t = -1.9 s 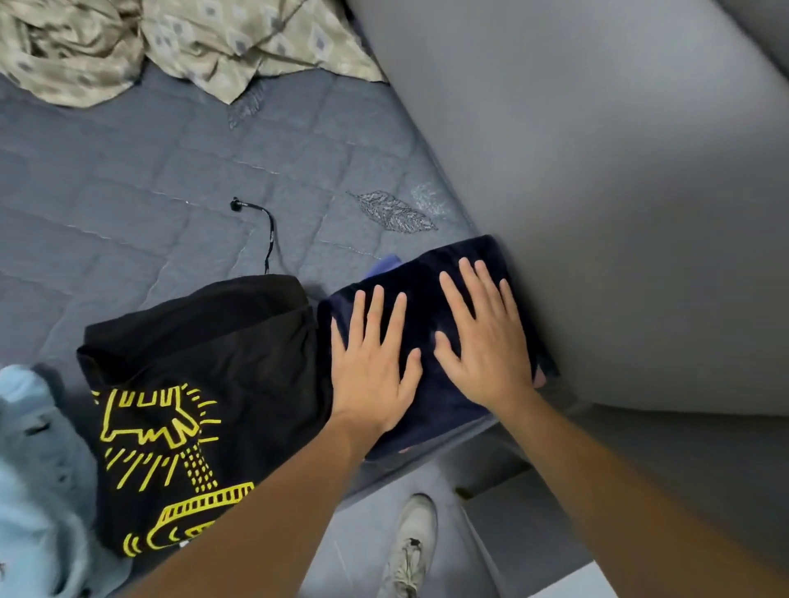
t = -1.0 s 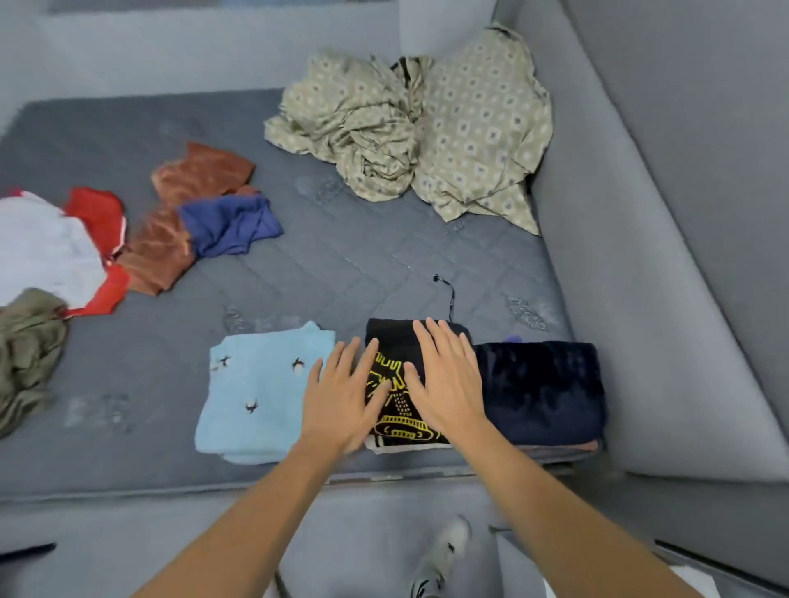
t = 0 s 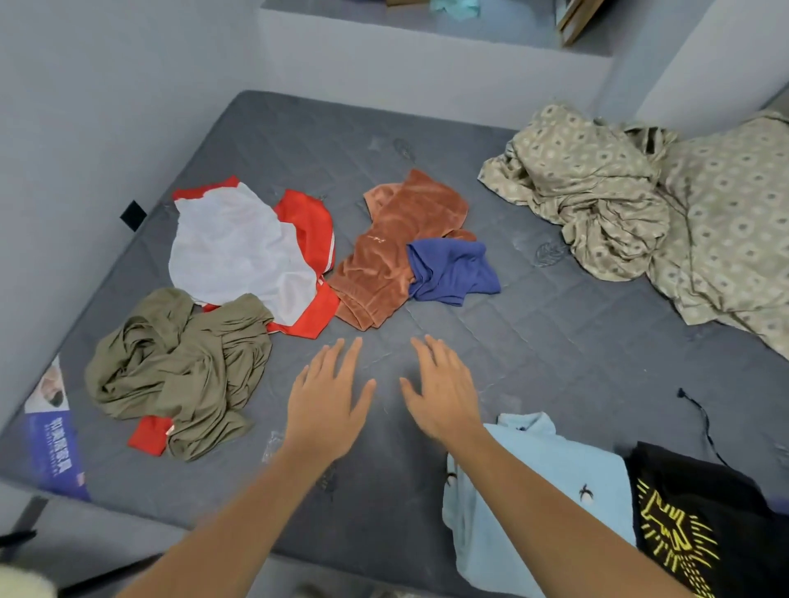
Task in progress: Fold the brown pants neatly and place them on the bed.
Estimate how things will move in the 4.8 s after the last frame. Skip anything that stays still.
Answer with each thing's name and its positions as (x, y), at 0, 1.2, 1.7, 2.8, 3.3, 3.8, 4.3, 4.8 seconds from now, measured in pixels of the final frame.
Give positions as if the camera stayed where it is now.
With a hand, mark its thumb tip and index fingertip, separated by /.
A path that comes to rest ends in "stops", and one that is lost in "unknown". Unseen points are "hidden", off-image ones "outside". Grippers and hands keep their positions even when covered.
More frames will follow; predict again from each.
brown fleece pants: (392, 240) (391, 251) (379, 256) (303, 18) outside outside outside outside
left hand: (371, 379)/(356, 338) (345, 311)/(349, 302) (334, 294)/(323, 294) unknown
right hand: (403, 375)/(417, 336) (387, 324)/(382, 309) (407, 318)/(393, 291) unknown

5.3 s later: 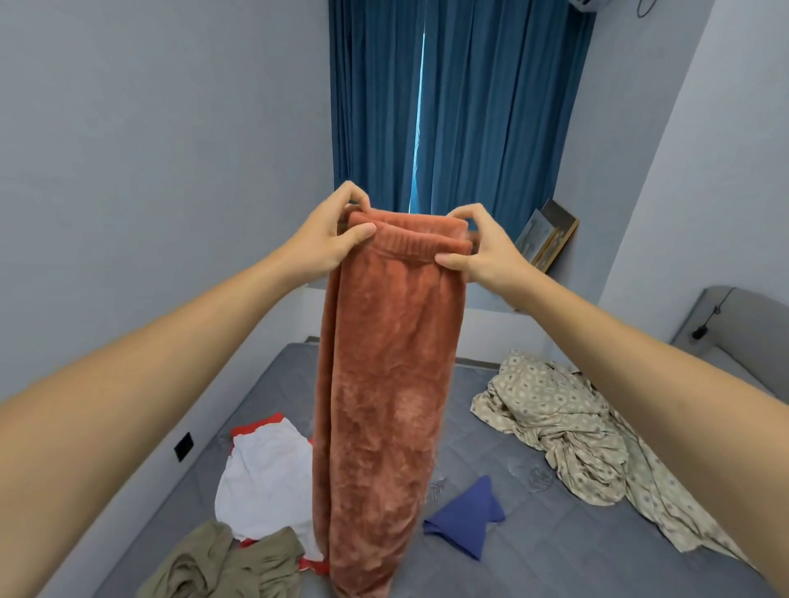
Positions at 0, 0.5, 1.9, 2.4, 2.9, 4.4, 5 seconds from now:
brown fleece pants: (385, 407) (430, 483) outside outside outside outside outside
left hand: (373, 226)/(369, 219) (383, 340)/(364, 321) (370, 443)/(366, 436) (378, 487)/(371, 473) outside/(372, 586) outside outside
right hand: (438, 258)/(449, 231) (432, 320)/(430, 310) (408, 454)/(413, 452) (410, 491)/(422, 478) outside/(394, 584) outside outside

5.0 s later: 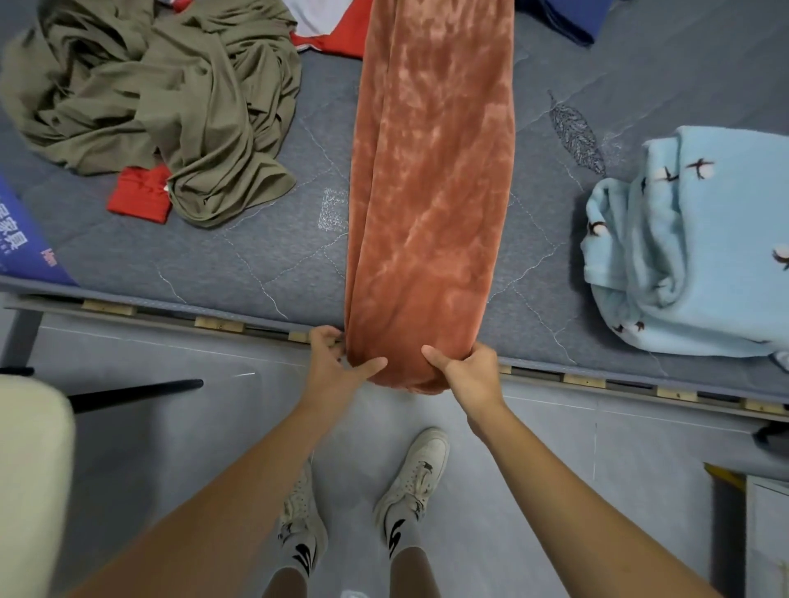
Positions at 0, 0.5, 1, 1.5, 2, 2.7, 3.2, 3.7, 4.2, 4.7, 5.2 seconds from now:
brown fleece pants: (429, 173) (427, 190) (462, 145) (504, 10) (449, 32) outside outside outside (451, 125) (445, 52) (434, 101)
left hand: (385, 365)/(346, 337) (379, 396)/(359, 371) (374, 379)/(392, 340) (422, 157)/(428, 143) (430, 49)/(421, 25) outside (412, 97)/(404, 58) (390, 136)/(404, 102) (384, 258)/(397, 229) (403, 1)/(387, 0) (422, 93)/(423, 48)
right hand: (422, 350)/(440, 344) (420, 400)/(447, 367) (520, 375)/(487, 344) (531, 154)/(534, 165) (473, 71)/(484, 51) outside (476, 94)/(494, 52) (498, 150)/(480, 90) (526, 251)/(514, 247) (522, 4)/outside (446, 88)/(460, 42)

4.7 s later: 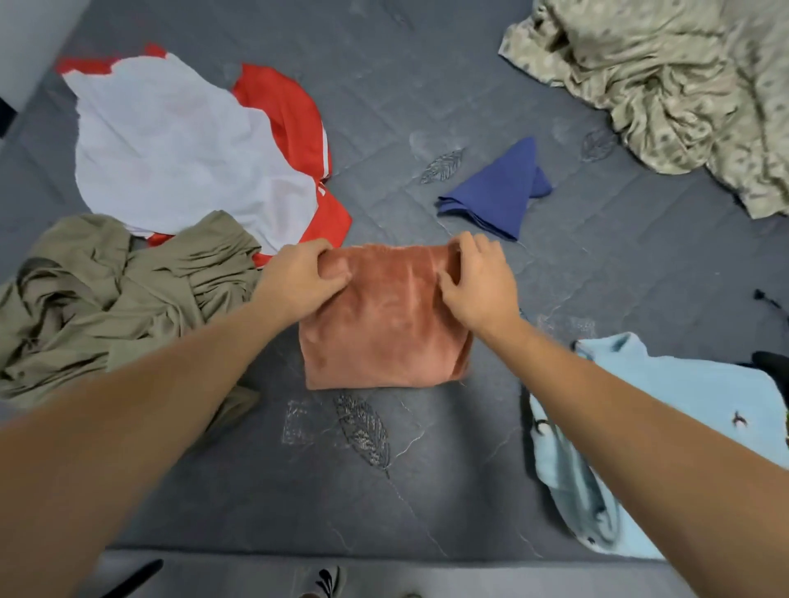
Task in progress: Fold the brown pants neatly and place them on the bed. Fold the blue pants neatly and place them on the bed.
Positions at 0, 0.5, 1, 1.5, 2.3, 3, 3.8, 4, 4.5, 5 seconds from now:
brown fleece pants: (386, 316) (384, 312) (387, 316) (436, 308) outside outside stops
blue pants: (499, 192) (499, 192) (499, 192) (499, 192) (499, 192) (499, 192) (499, 192) (499, 192) (499, 192) (488, 226)
left hand: (348, 275)/(335, 267) (373, 305)/(372, 266) (365, 302)/(329, 271) (423, 295)/(391, 247) outside outside outside (673, 295)/(640, 251) (475, 227)/(481, 183) (465, 227)/(460, 243)
right hand: (446, 273)/(457, 259) (395, 299)/(403, 261) (415, 300)/(446, 287) (467, 305)/(486, 281) outside outside outside (691, 297)/(692, 250) (493, 242)/(508, 192) (511, 203)/(513, 189)

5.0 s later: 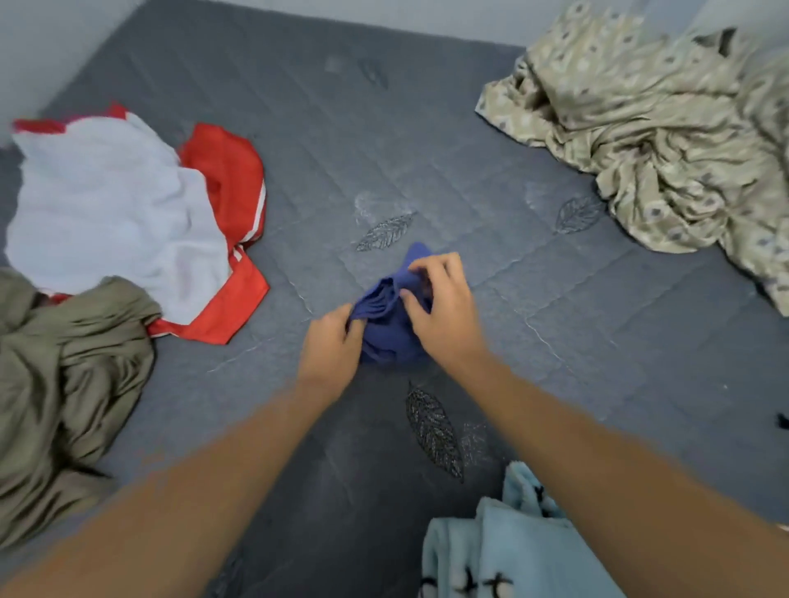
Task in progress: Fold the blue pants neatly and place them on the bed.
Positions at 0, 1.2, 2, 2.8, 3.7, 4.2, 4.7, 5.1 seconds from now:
blue pants: (394, 314) (252, 286) hidden hidden hidden hidden hidden hidden
left hand: (358, 316)/(356, 333) (175, 130)/(196, 141) unknown
right hand: (409, 294)/(413, 278) (191, 134)/(266, 98) unknown

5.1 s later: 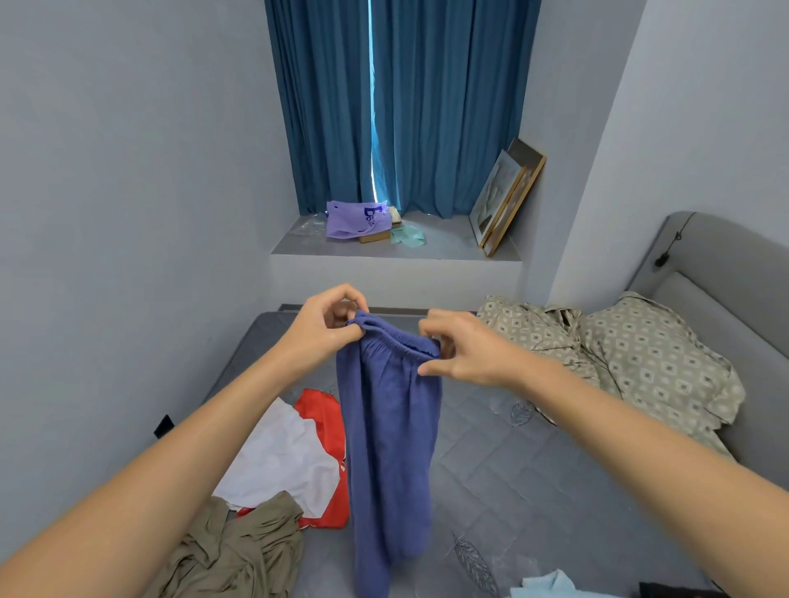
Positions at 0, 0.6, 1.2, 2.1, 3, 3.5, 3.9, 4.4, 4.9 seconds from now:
blue pants: (390, 450) (404, 421) (407, 471) outside (390, 587) (399, 590) (399, 590) outside outside
left hand: (361, 329)/(366, 319) (354, 299)/(353, 290) (348, 395)/(347, 390) (339, 464)/(343, 457) (370, 465)/(375, 447) outside/(370, 591) outside outside outside
right hand: (419, 370)/(442, 350) (446, 309)/(452, 302) (452, 396)/(457, 382) (423, 476)/(428, 466) (407, 479)/(407, 463) outside outside outside outside

